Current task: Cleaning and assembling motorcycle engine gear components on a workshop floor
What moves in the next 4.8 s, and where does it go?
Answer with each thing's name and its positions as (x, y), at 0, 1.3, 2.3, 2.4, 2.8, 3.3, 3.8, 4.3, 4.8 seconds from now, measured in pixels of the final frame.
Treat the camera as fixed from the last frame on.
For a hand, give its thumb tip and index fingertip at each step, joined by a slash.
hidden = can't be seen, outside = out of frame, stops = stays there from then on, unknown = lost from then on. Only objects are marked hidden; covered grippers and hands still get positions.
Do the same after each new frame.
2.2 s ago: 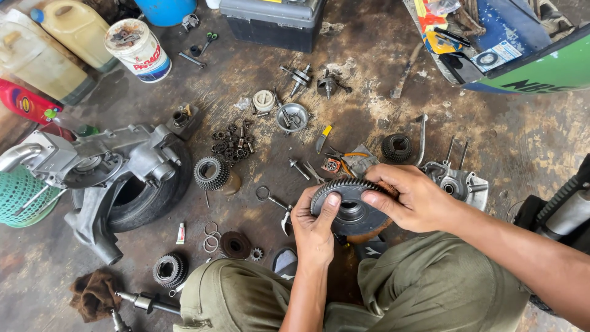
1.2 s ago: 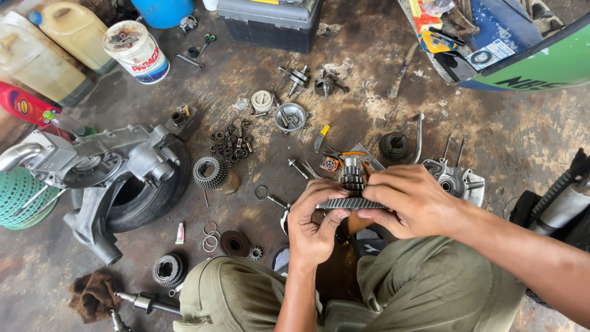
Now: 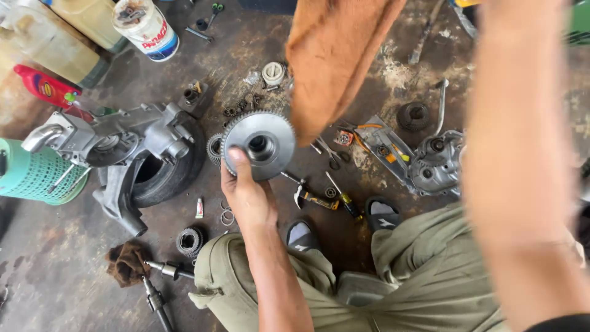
large steel gear with cluster hub: (259, 146) (315, 112) (287, 122) (278, 128) (238, 147) (92, 209) (94, 270) (219, 259) (242, 228)
orange rag: hidden (367, 82) (361, 93) stops
small ball bearing: (343, 137) (343, 137) (339, 137) (337, 137) (323, 128) (216, 165) hidden hidden hidden
left hand: (238, 154)/(237, 143) (295, 103)/(303, 105) (271, 114)/(274, 117) (261, 122)/(263, 124) (208, 148)/(222, 148) (42, 222)/(79, 204) (57, 291)/(79, 274) (195, 269)/(206, 259) (221, 233)/(229, 228)

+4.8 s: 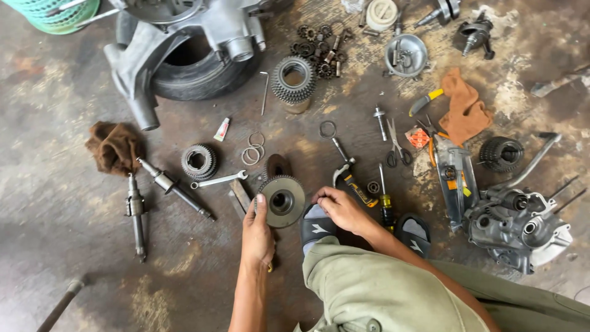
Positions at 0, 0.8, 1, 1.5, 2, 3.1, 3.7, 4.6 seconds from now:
large steel gear with cluster hub: (280, 201) (284, 200) (290, 195) (244, 154) (237, 160) (348, 163) (328, 187) (340, 164)
short steel shaft: (340, 149) (340, 149) (340, 149) (340, 149) (340, 149) (340, 149) (340, 149) (377, 141)
left hand: (259, 197)/(265, 192) (260, 194)/(277, 191) (266, 189)/(282, 185) (211, 151)/(225, 142) (203, 157)/(220, 149) (334, 150)/(340, 151) (314, 174)/(316, 174) (327, 150)/(332, 151)
right hand: (320, 202)/(314, 204) (326, 196)/(321, 192) (326, 192)/(322, 188) (360, 149)/(353, 143) (364, 147)/(355, 143) (449, 164)/(452, 151) (393, 171)/(386, 167) (376, 146)/(381, 142)

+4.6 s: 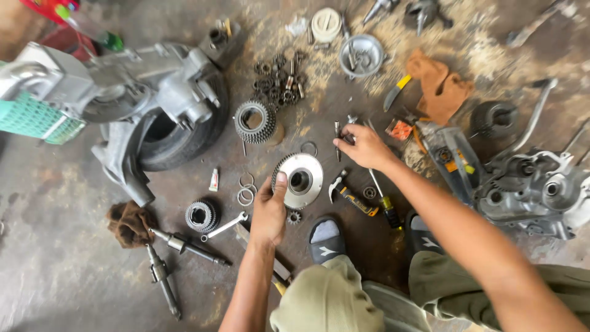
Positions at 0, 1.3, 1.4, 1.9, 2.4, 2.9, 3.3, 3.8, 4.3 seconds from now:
large steel gear with cluster hub: (298, 181) (386, 259) (390, 257) (401, 250) (404, 263) (405, 260) (410, 261) (411, 266) (410, 258)
short steel shaft: (337, 140) (578, 258) outside outside outside outside outside outside outside
left hand: (279, 173)/(287, 170) (342, 250)/(360, 221) (339, 253)/(360, 219) (348, 238)/(365, 229) (355, 251)/(372, 240) (348, 246)/(369, 228) (345, 244)/(378, 236) (346, 243)/(389, 234) (345, 240)/(391, 227)
right hand: (338, 144)/(343, 138) (562, 227)/(530, 207) (586, 250)/(545, 228) (533, 323)/(524, 265) (530, 300)/(527, 279) outside/(480, 309) outside outside (463, 330)/(442, 317)

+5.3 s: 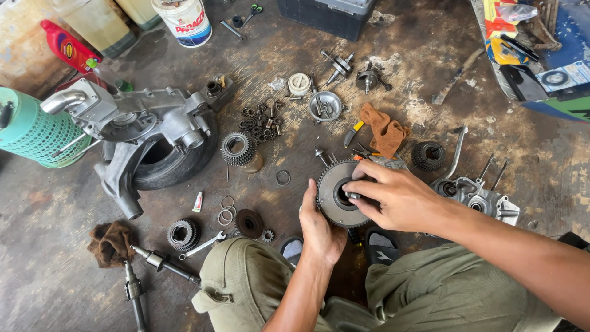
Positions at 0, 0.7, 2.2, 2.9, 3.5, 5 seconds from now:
large steel gear with cluster hub: (346, 194) (340, 191) (354, 204) (350, 201) (350, 199) (356, 202)
small ball bearing: hidden hidden (383, 178) (375, 169) (373, 153) (373, 158)
short steel shaft: (352, 194) (374, 163) (340, 180) (334, 177) (332, 179) (354, 170)
left hand: (305, 180)/(335, 177) (330, 182)/(320, 162) (322, 180)/(340, 168) (320, 175)/(339, 171) (323, 178)/(348, 192) (334, 184)/(347, 185)
right hand: (358, 200)/(348, 195) (390, 152)/(378, 152) (360, 184)/(352, 176) (377, 184)/(361, 154) (377, 172)/(366, 135) (389, 160)/(380, 152)

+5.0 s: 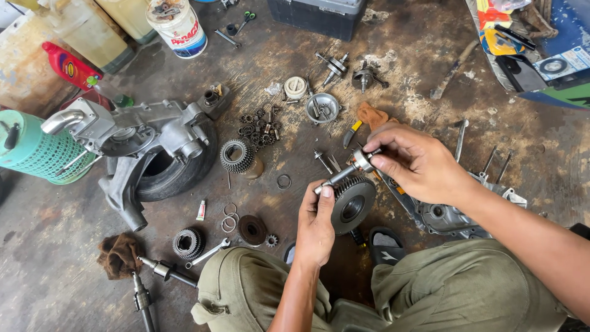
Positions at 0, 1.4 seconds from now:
small ball bearing: (363, 160) (344, 200)
short steel shaft: (346, 172) (346, 203)
left hand: (327, 188)/(340, 188) (289, 187)/(319, 176)
right hand: (380, 160)/(370, 153) (351, 203)/(350, 198)

